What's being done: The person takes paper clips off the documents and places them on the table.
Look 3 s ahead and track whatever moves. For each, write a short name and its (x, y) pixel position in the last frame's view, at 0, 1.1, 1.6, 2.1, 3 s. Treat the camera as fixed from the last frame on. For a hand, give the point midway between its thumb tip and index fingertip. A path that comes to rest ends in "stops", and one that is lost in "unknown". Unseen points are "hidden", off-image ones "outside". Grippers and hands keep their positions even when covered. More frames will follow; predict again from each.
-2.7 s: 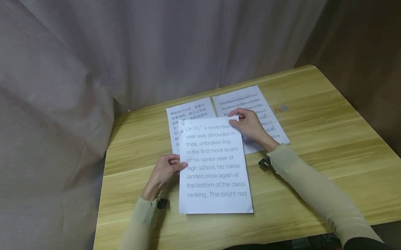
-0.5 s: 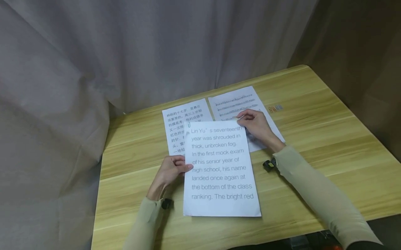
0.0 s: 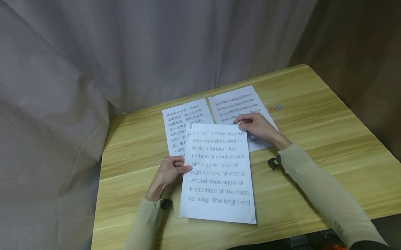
pale paper clip: (239, 124) (267, 107) (283, 102) (283, 104) (284, 106)
right hand: (243, 124) (272, 106) (288, 101) (289, 103) (290, 94)

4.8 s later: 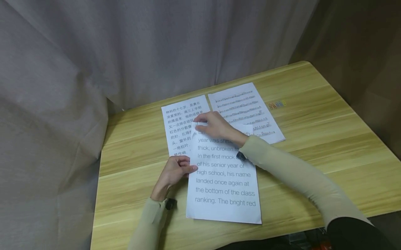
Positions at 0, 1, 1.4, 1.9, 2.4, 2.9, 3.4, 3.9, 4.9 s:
English text document stack: (224, 172) (224, 174) (225, 175) (217, 171) (201, 164) (187, 162) (166, 157) (148, 153) (138, 145)
dark paper clip: (197, 124) (198, 124) (201, 119) (214, 111) (244, 105) hidden hidden hidden hidden
left hand: (202, 167) (203, 168) (203, 168) (196, 167) (183, 163) (170, 162) (152, 160) (136, 154) (128, 148)
right hand: (201, 125) (204, 123) (208, 118) (221, 112) (249, 104) (278, 99) (290, 97) (292, 99) (292, 99)

